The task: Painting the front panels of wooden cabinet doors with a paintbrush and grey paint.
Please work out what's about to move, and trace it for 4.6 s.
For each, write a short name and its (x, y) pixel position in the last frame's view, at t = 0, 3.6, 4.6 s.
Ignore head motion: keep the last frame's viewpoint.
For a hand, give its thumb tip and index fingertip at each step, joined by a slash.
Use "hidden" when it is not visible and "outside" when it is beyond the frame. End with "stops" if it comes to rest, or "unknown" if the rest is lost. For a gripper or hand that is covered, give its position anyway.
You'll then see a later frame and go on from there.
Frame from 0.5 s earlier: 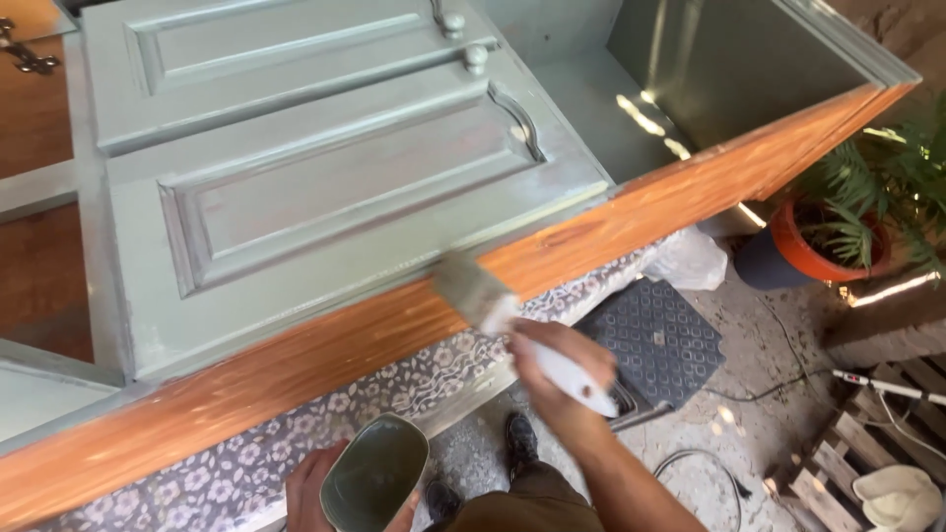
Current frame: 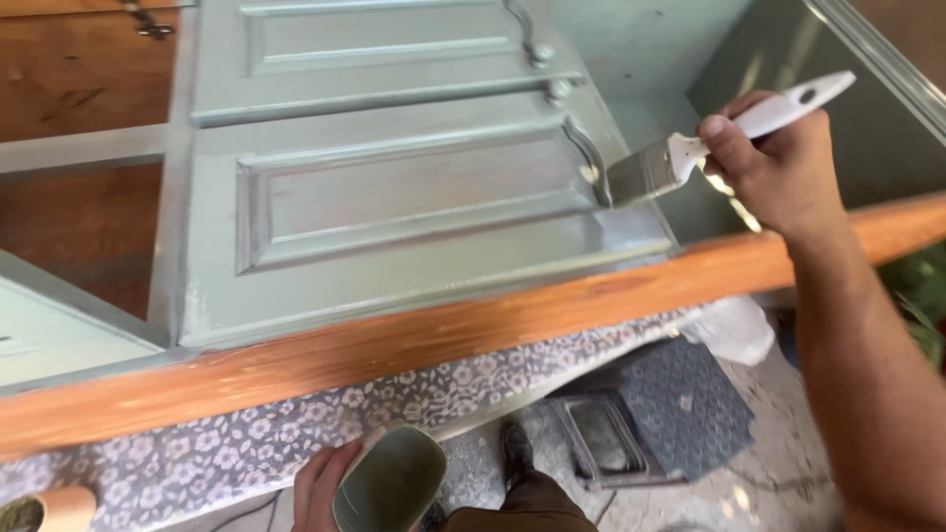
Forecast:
white-handled paintbrush: (707, 148) (716, 98) (753, 186)
cut plastic paint container: (390, 479) (431, 456) (476, 452)
left hand: (395, 493)/(358, 442) (407, 473)/(397, 458) (453, 448)/(443, 428)
right hand: (708, 116)/(711, 140) (720, 82)/(720, 89) (762, 168)/(766, 169)

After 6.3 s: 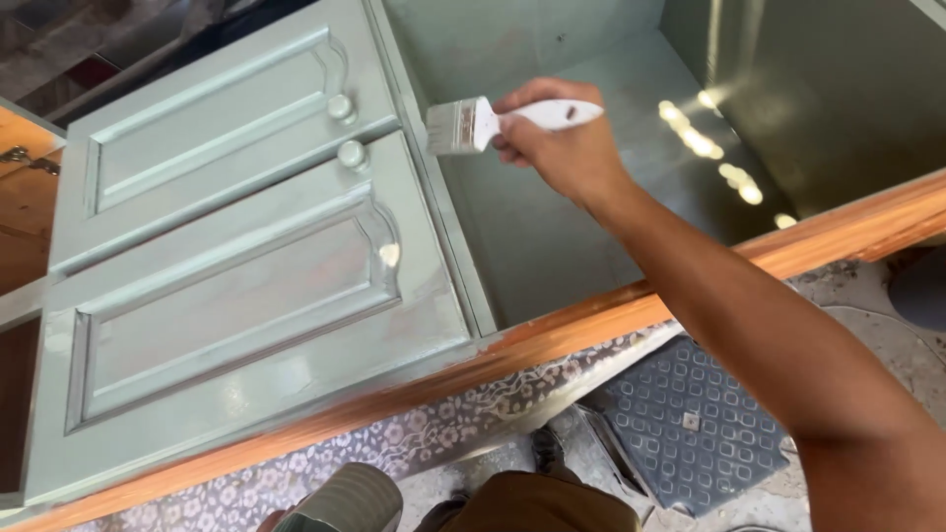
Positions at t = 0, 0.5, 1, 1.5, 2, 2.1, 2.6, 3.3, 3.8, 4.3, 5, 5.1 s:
white-handled paintbrush: (503, 123) (506, 201) (608, 334) (708, 396) (724, 183) (671, 142) (469, 119) (579, 301) (527, 157) (546, 241) (518, 210) (500, 240)
cut plastic paint container: outside outside outside outside outside outside (518, 501) (527, 510) (541, 531) outside outside outside
right hand: (501, 123)/(497, 116) (504, 200)/(499, 197) (609, 346)/(606, 341) (723, 406)/(719, 382) (760, 207)/(745, 193) (682, 141)/(671, 126) (481, 125)/(472, 124) (596, 304)/(587, 305) (542, 152)/(522, 148) (547, 243)/(550, 229) (513, 202)/(530, 209) (501, 223)/(518, 227)

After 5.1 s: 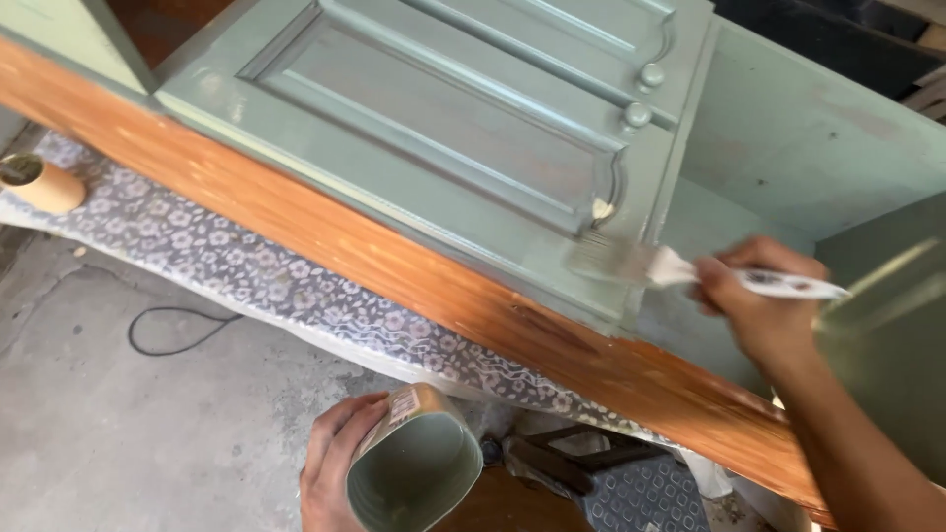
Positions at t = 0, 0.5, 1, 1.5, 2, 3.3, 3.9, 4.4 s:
white-handled paintbrush: (695, 272) (735, 297) (495, 176) (444, 252) (373, 355) (408, 233) (571, 82) outside
cut plastic paint container: (414, 460) (444, 457) (393, 438) (370, 368) (370, 371) (373, 285) (284, 255) (221, 249)
left hand: (393, 444)/(385, 407) (467, 476)/(405, 403) (418, 472)/(346, 398) (353, 419)/(316, 330) (362, 417)/(320, 325) (361, 336)/(321, 253) (285, 296)/(241, 217) (224, 262)/(192, 214)
right hand: (712, 263)/(722, 277) (736, 282)/(740, 290) (498, 178)/(499, 174) unknown

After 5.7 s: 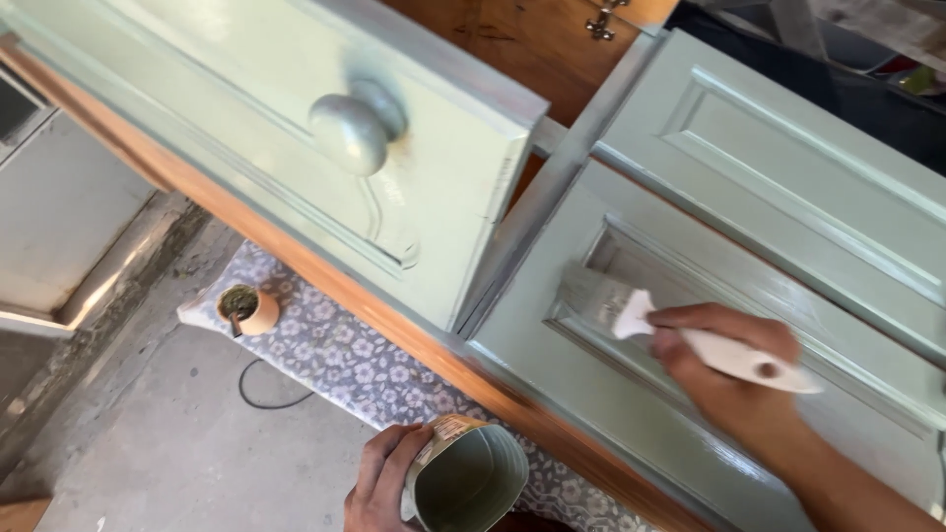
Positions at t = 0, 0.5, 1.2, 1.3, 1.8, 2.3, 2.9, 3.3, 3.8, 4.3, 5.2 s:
white-handled paintbrush: (662, 325) (722, 161) (662, 54) (667, 46) (621, 156) (576, 262) (629, 309) (659, 328) (628, 281) (652, 301) (671, 270)
cut plastic paint container: (466, 473) (471, 478) (455, 481) (453, 481) (452, 493) (457, 500) (452, 510) (450, 510) (452, 507) (460, 505) (487, 526)
left hand: (447, 470)/(434, 428) (452, 474)/(437, 433) (439, 480)/(422, 442) (435, 481)/(420, 439) (442, 495)/(417, 445) (456, 522)/(418, 452) outside/(412, 456) outside/(412, 456) outside/(415, 452) outside/(421, 452) (481, 526)/(446, 469)
right hand: (666, 336)/(657, 324) (720, 138)/(715, 153) (593, 107)/(598, 97) (585, 111)/(586, 100) (594, 182)/(593, 174) (553, 260)/(560, 265) (619, 295)/(621, 295) (651, 312)/(653, 319) (641, 272)/(643, 277) (661, 293)/(659, 298) (658, 254)/(660, 264)

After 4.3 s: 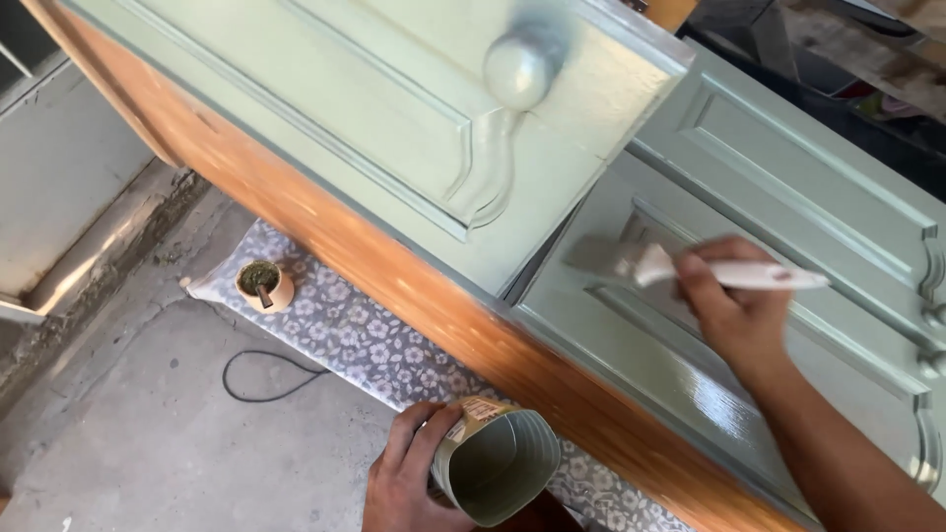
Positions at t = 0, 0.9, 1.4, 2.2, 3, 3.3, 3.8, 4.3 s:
white-handled paintbrush: (680, 269) (700, 239) (719, 188) (725, 171) (721, 201) (726, 201) (816, 210) (721, 196)
cut plastic paint container: (495, 460) (524, 476) (521, 468) (528, 465) (528, 467) (530, 467) (532, 475) (535, 496)
left hand: (495, 489)/(458, 410) (517, 477)/(485, 423) (502, 471)/(484, 427) (505, 461)/(491, 423) (505, 460)/(491, 425) (511, 463)/(497, 428) (516, 472)/(501, 435) (515, 491)/(496, 448)
right hand: (690, 261)/(686, 267) (688, 224)/(690, 234) (715, 186)/(703, 189) (717, 154)/(716, 169) (719, 176)/(718, 193) (737, 184)/(733, 197) (817, 198)/(822, 203) (713, 184)/(711, 190)

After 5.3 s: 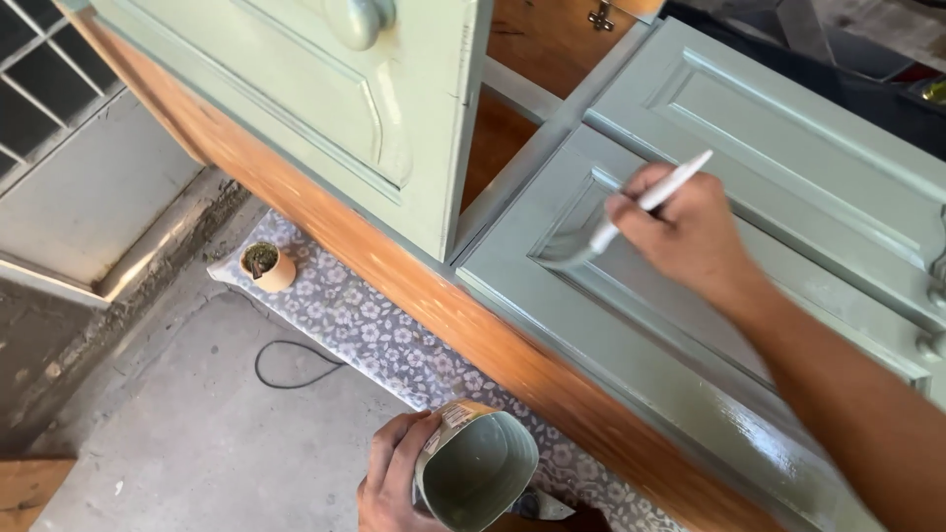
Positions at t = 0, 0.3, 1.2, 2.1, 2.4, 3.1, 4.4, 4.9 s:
white-handled paintbrush: (624, 219) (693, 258) outside (792, 351) (811, 310) (889, 356) (931, 408) (824, 328)
cut plastic paint container: (475, 465) (474, 475) (495, 502) outside outside outside outside outside
left hand: (471, 461)/(438, 413) (452, 464)/(439, 428) (476, 482)/(460, 445) outside/(519, 508) outside/(535, 518) outside/(572, 528) outside/(592, 520) (591, 526)/(566, 482)
right hand: (611, 205)/(619, 221) (687, 254)/(690, 269) outside (795, 353)/(765, 349) (814, 313)/(785, 301) (891, 373)/(849, 359) (915, 400)/(887, 389) (839, 328)/(819, 319)

